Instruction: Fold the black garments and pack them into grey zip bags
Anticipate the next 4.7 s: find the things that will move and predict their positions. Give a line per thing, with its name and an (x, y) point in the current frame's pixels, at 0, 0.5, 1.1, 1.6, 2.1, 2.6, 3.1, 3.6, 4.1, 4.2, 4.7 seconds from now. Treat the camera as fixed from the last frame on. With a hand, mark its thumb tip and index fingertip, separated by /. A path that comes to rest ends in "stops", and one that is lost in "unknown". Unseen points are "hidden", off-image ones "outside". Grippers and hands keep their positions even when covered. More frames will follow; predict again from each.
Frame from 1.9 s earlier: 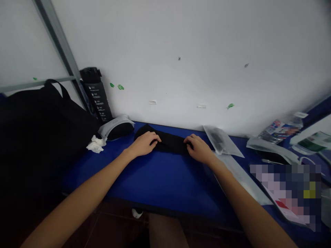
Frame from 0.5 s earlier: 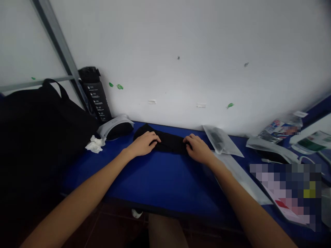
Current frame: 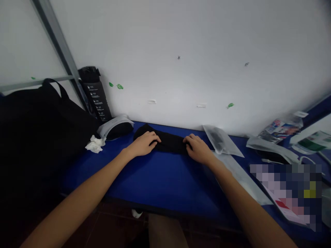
left hand: (157, 142)/(162, 143) (157, 142)/(162, 143) (157, 142)/(162, 143) (157, 142)/(162, 143) (157, 143)/(162, 143) (158, 143)/(162, 143) (157, 143)/(162, 143) (158, 142)/(162, 143) (157, 143)/(161, 144) (157, 143)/(161, 144) (151, 137)/(153, 132)

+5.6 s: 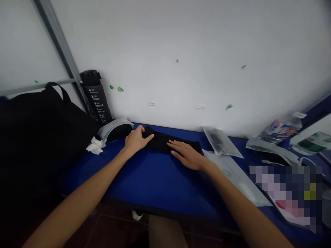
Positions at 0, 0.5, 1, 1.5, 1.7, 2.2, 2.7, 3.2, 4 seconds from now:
black garment: (167, 143) (167, 143) (172, 143) (169, 141) (170, 143) (169, 145) (169, 143) (169, 140) (173, 147)
left hand: (153, 135)/(144, 133) (157, 141)/(155, 127) (170, 154)/(173, 147) (171, 153)/(172, 155) (170, 152)/(171, 145) (164, 145)/(161, 139) (165, 147)/(161, 136) (162, 146)/(159, 130) (167, 153)/(178, 142)
right hand: (172, 152)/(166, 144) (169, 154)/(164, 145) (170, 156)/(168, 156) (174, 153)/(175, 154) (174, 153)/(175, 154) (174, 153)/(175, 153) (174, 152)/(175, 152) (171, 153)/(168, 152) (170, 159)/(172, 160)

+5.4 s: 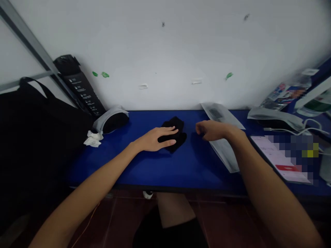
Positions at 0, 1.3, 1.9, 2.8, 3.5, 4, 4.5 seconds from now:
black garment: (173, 134) (172, 142) (167, 148) stops
translucent grey zip bag: (223, 147) (218, 149) (190, 140) (174, 124) (170, 123) (168, 122) (158, 120)
left hand: (175, 143)/(181, 132) (172, 143)/(179, 140) (170, 129)/(170, 118) (165, 131)/(165, 124) (159, 128)/(161, 126) (158, 129)/(168, 130) (146, 123)/(154, 117)
right hand: (208, 138)/(200, 136) (201, 139)/(197, 134) (178, 137)/(176, 134) (171, 132)/(166, 127) (171, 129)/(166, 133) (171, 129)/(167, 136) (163, 151)/(152, 141)

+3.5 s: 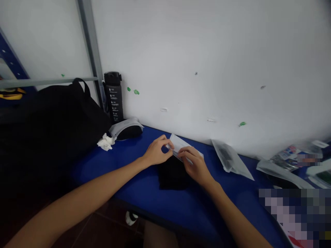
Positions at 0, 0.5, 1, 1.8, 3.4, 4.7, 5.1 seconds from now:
black garment: (174, 174) (174, 174) (173, 173) (171, 166) (181, 164) (174, 152) (170, 150)
translucent grey zip bag: (185, 149) (183, 148) (172, 142) (172, 144) (181, 154) (173, 148) (169, 146)
left hand: (171, 150)/(174, 149) (171, 151)/(180, 156) (160, 141)/(168, 138) (159, 148)/(166, 149) (174, 165)/(195, 160) (165, 147)/(174, 147) (159, 145)/(163, 147)
right hand: (184, 156)/(177, 158) (184, 155)/(178, 161) (171, 175)/(163, 161) (184, 172)/(163, 158) (178, 163)/(172, 155) (185, 155)/(182, 152) (187, 155)/(181, 151)

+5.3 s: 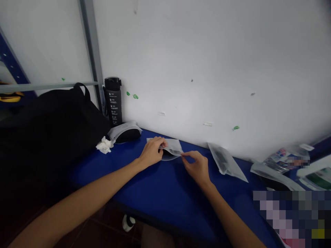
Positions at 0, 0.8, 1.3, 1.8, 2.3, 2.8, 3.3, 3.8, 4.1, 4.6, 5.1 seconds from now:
black garment: (168, 154) (178, 155) hidden hidden hidden hidden hidden hidden hidden hidden hidden
translucent grey zip bag: (168, 149) (177, 149) stops
left hand: (160, 150)/(166, 148) (168, 155)/(174, 152) (171, 157)/(177, 155) (170, 156)/(175, 156) (171, 158)/(174, 160) (166, 161)/(175, 159) (167, 161)/(175, 160) stops
right hand: (184, 155)/(180, 155) (195, 156)/(192, 155) (181, 156)/(179, 154) (180, 158)/(176, 156) (175, 159)/(173, 158) (170, 162)/(173, 162) (170, 163)/(173, 164) stops

